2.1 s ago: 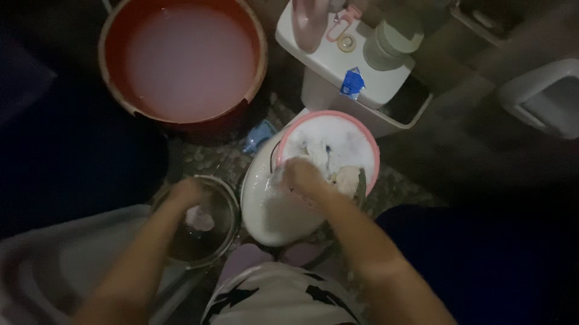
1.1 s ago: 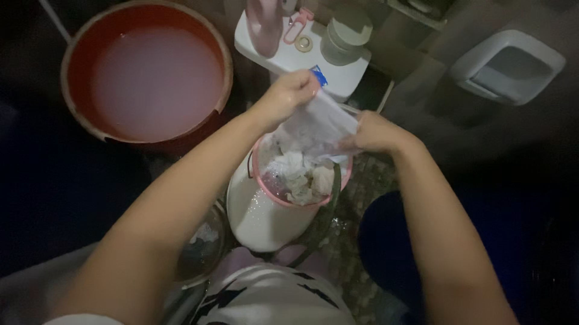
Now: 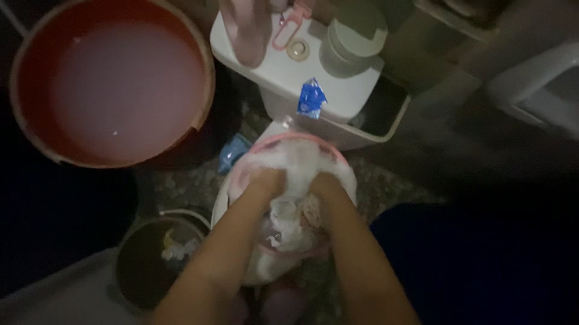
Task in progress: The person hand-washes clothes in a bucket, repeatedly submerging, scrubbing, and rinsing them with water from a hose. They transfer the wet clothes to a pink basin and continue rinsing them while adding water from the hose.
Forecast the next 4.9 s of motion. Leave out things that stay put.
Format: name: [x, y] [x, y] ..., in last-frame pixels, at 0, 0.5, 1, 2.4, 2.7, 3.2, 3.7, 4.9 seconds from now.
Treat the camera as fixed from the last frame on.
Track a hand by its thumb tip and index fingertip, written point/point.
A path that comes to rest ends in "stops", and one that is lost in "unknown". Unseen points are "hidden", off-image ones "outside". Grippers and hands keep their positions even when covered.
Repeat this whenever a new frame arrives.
white garment with red and green print: [297, 183] [316, 158] [296, 163] [326, 162] [323, 164] [252, 190] [156, 275] hidden
left hand: [276, 182]/[277, 177] [268, 154]/[276, 128] [278, 167]/[285, 142] [336, 140]/[323, 139] [322, 147]/[323, 149] [258, 172]/[254, 175] [158, 257]/[139, 250] [306, 162]/[310, 151]
right hand: [309, 184]/[311, 174] [343, 187]/[348, 152] [305, 172]/[308, 157] [341, 139]/[329, 135] [331, 141]/[322, 142] [337, 184]/[340, 174] [272, 207]/[272, 198] [349, 177]/[354, 171]

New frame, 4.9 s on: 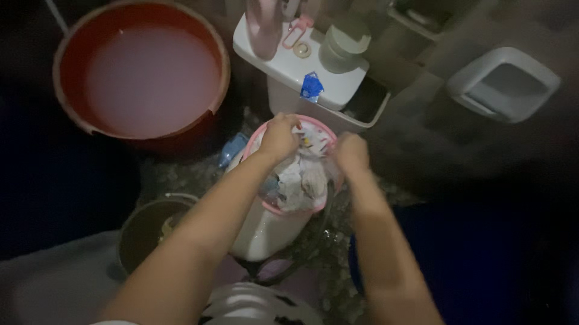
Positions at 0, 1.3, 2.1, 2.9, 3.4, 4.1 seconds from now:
white garment with multicolored print: [313, 143] [292, 148] [294, 135] [292, 140] [280, 159] [158, 255]
left hand: [296, 136]/[299, 126] [281, 159]/[288, 140] [303, 135]/[293, 132] [296, 116]/[304, 126] [296, 141]/[283, 139] [172, 232]/[160, 225]
right hand: [333, 149]/[336, 146] [295, 142]/[300, 142] [310, 128]/[296, 126] [300, 123]/[302, 111] [274, 199]/[276, 192] [283, 200]/[280, 193]

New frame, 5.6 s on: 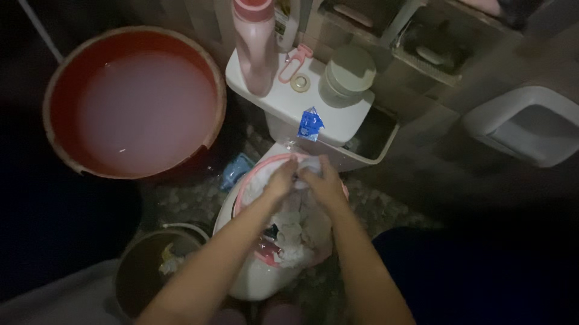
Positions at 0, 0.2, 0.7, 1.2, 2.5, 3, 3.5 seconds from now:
small white and blue garment: [307, 172] [307, 177] [326, 184] [332, 183] hidden [182, 274] [182, 274]
white garment with yellow trim: hidden hidden hidden hidden [295, 201] [319, 196] [304, 210]
left hand: [292, 163]/[301, 167] [312, 174]/[321, 173] [329, 177]/[325, 180] [298, 175]/[292, 146] [251, 221]/[247, 217] [295, 216]/[291, 185] [306, 231]/[298, 204]
right hand: [303, 172]/[317, 160] [306, 164]/[309, 164] [331, 163]/[313, 160] [343, 153]/[333, 164] [275, 209]/[275, 202] [343, 190]/[344, 196] [311, 191]/[313, 183]

